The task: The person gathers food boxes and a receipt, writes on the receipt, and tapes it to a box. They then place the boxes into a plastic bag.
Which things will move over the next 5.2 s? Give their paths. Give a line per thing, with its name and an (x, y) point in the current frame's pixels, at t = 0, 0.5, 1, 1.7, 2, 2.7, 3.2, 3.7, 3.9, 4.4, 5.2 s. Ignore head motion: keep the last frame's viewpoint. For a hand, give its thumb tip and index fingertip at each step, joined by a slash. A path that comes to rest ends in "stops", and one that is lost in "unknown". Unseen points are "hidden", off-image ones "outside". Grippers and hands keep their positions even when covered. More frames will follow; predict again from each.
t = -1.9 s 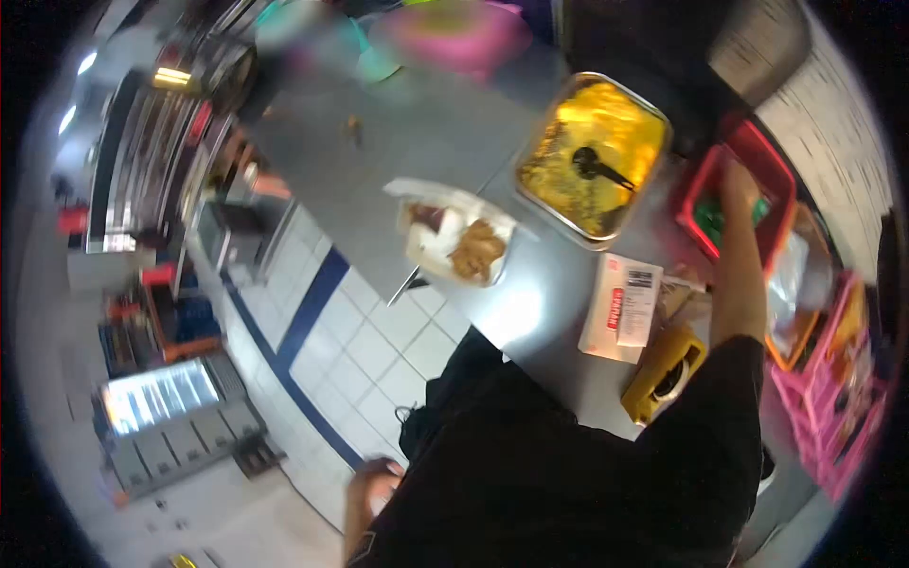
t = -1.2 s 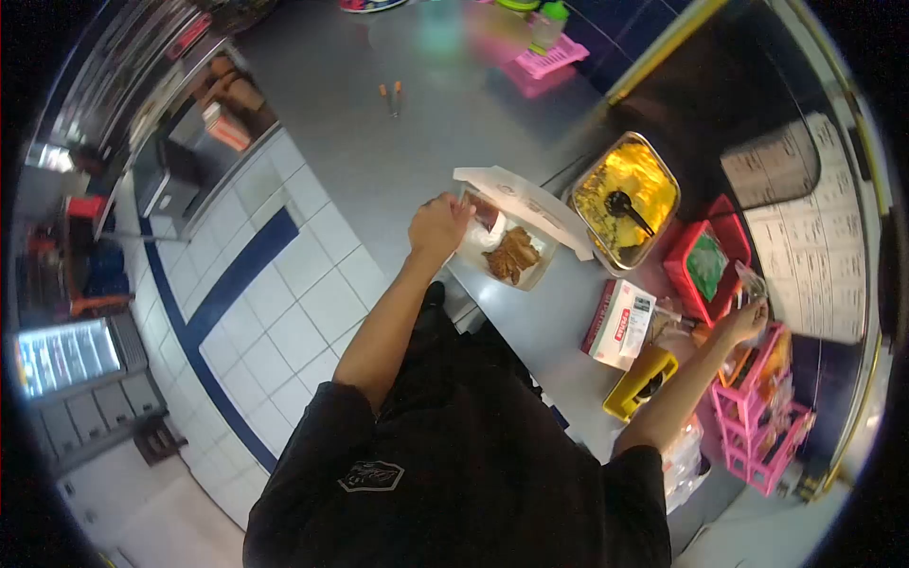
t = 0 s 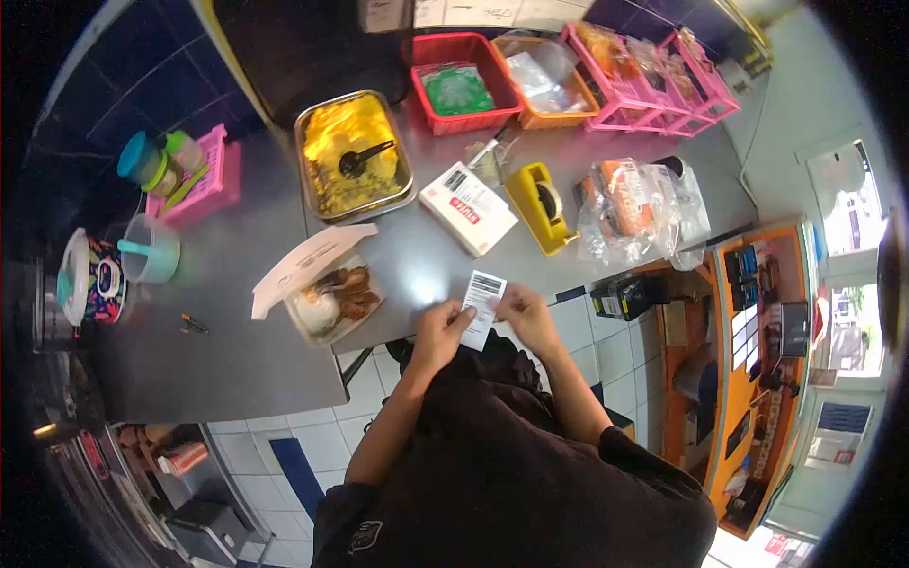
white paper receipt: (480, 308) (523, 270) (538, 267) stops
thin dark pen: (481, 153) (481, 153) (485, 160) (480, 197) (496, 299) (510, 297) (513, 291) (511, 247) (506, 226) (490, 171) (490, 171)
left hand: (472, 306)/(468, 307) (527, 280)/(526, 263) (534, 179)/(525, 177) (536, 217)/(521, 222) (544, 277)/(539, 277) (549, 275)/(544, 277) (553, 271)/(548, 275) (559, 249)/(545, 257) (537, 178)/(532, 205) (272, 279)/(266, 279) (283, 327)/(280, 319)
right hand: (497, 295)/(501, 287) (554, 243)/(583, 212) (556, 258)/(575, 239) (558, 274)/(563, 266) (557, 278)/(559, 264) (557, 279)/(558, 264) (558, 278)/(558, 261) (557, 278)/(560, 258) (553, 278)/(556, 258) (470, 290)/(474, 276) (366, 282)/(349, 259)

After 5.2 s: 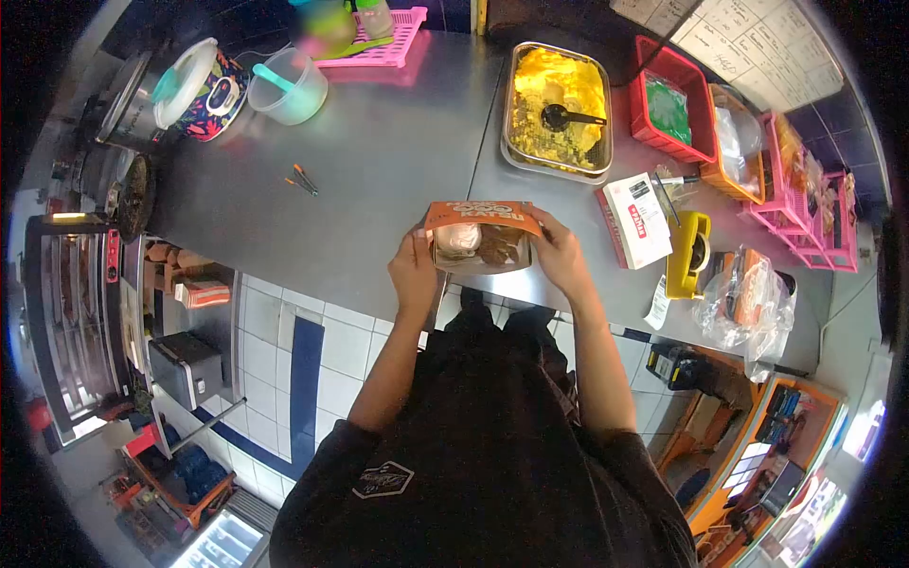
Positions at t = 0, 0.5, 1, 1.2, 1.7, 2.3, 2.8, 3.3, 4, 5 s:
orange Mang Katsu food box: (480, 234) (482, 235) (481, 236) (500, 244) (549, 271) (546, 264) (563, 277) (563, 277) (563, 277) (567, 244)
left hand: (423, 232)/(420, 222) (427, 242)/(432, 246) (446, 229)/(445, 226) (465, 225)/(460, 221) (526, 245)/(521, 235) (525, 289)/(576, 247) (706, 279)/(696, 281) (705, 305)/(700, 305) (592, 295)/(584, 310) (575, 262)/(555, 245)
right hand: (533, 235)/(528, 205) (525, 253)/(523, 219) (522, 232)/(529, 221) (546, 243)/(546, 237) (598, 279)/(604, 270) (570, 301)/(575, 261) (582, 311)/(592, 280) (590, 319)/(603, 283) (590, 315)/(606, 276) (672, 308)/(685, 310)

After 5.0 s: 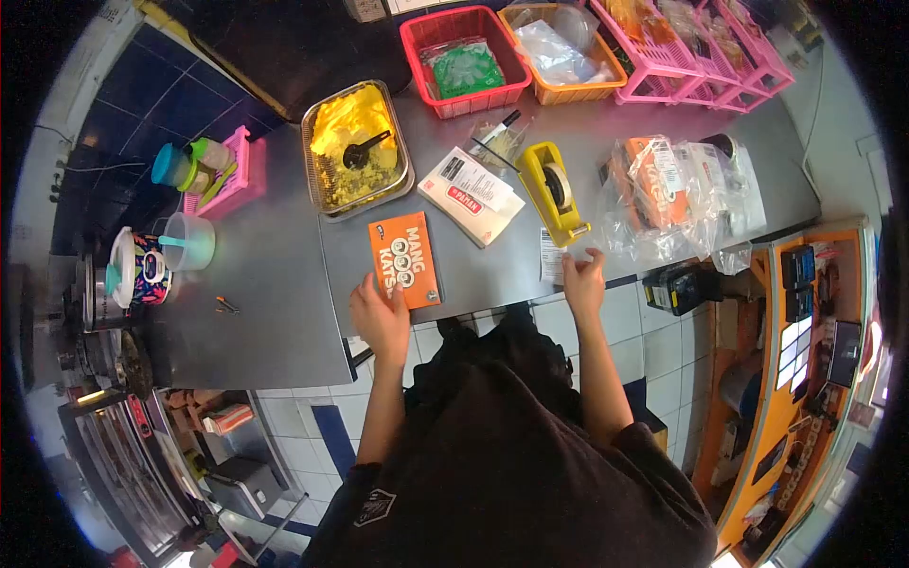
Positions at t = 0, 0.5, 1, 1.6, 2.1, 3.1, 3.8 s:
white paper receipt: (554, 258) (580, 309) (601, 299) (413, 248) (413, 252) stops
left hand: (399, 277)/(376, 273) (577, 217)/(572, 218) (567, 248)/(559, 250) (363, 293)/(367, 294) (406, 217)/(398, 226) (401, 230)/(381, 250) (557, 224)/(549, 221)
right hand: (563, 256)/(585, 248) (581, 311)/(589, 291) (610, 299)/(604, 282) (416, 255)/(408, 223) (421, 253)/(423, 210) (410, 267)/(413, 235) (434, 272)/(424, 256)

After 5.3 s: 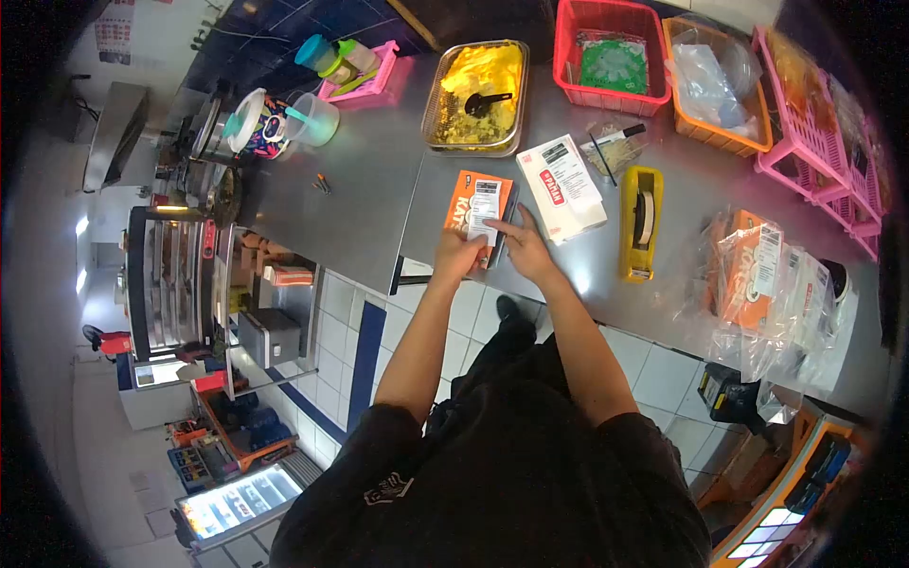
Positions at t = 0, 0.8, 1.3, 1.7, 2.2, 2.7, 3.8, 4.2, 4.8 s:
white and red food box: (561, 189) (558, 186) (560, 235) stops
clear plastic bag: hidden hidden hidden hidden (831, 337) (829, 331) (825, 420) (702, 474) (491, 427)
left hand: (486, 236)/(478, 231) (374, 347)/(372, 349) (348, 338)/(351, 341) (443, 368)/(444, 366) (673, 409)/(664, 405) (708, 406)/(699, 403) (785, 423)/(785, 403) (694, 549)/(726, 509) (406, 410)/(396, 402)
right hand: (509, 237)/(489, 218) (531, 212)/(547, 175) (515, 250)/(557, 230) (774, 474)/(772, 460) (831, 333)/(828, 330) (826, 336)/(828, 329) (745, 459)/(753, 452) (664, 388)/(629, 363) (499, 375)/(504, 378)

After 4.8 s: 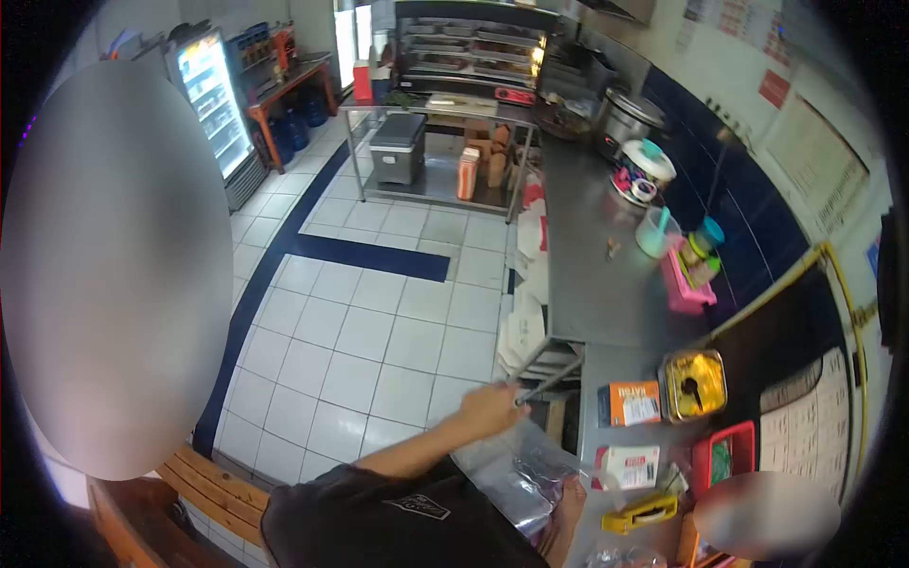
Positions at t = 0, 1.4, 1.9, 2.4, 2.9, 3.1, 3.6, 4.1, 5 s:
white and red food box: (626, 467) (626, 467) (626, 467) (626, 467) (628, 461) (625, 467) (528, 438) (609, 451) (642, 478)
clear plastic bag: (523, 480) (586, 445) (576, 414) (589, 411) (521, 414) (494, 411) (572, 387) (608, 446) (641, 493)
left hand: (525, 405)/(515, 387) (568, 447)/(553, 444) (499, 372)/(482, 378) (558, 378)/(562, 370) (513, 387)/(514, 388) (507, 370)/(499, 369) (573, 400)/(568, 410) (550, 428)/(552, 417) (585, 508)/(576, 515)
right hand: (570, 471)/(560, 474) (595, 434)/(582, 445) (624, 450)/(626, 451) (618, 420)/(624, 411) (634, 438)/(667, 449) (620, 448)/(654, 444) (555, 421)/(551, 400) (637, 449)/(637, 445) (671, 465)/(681, 488)

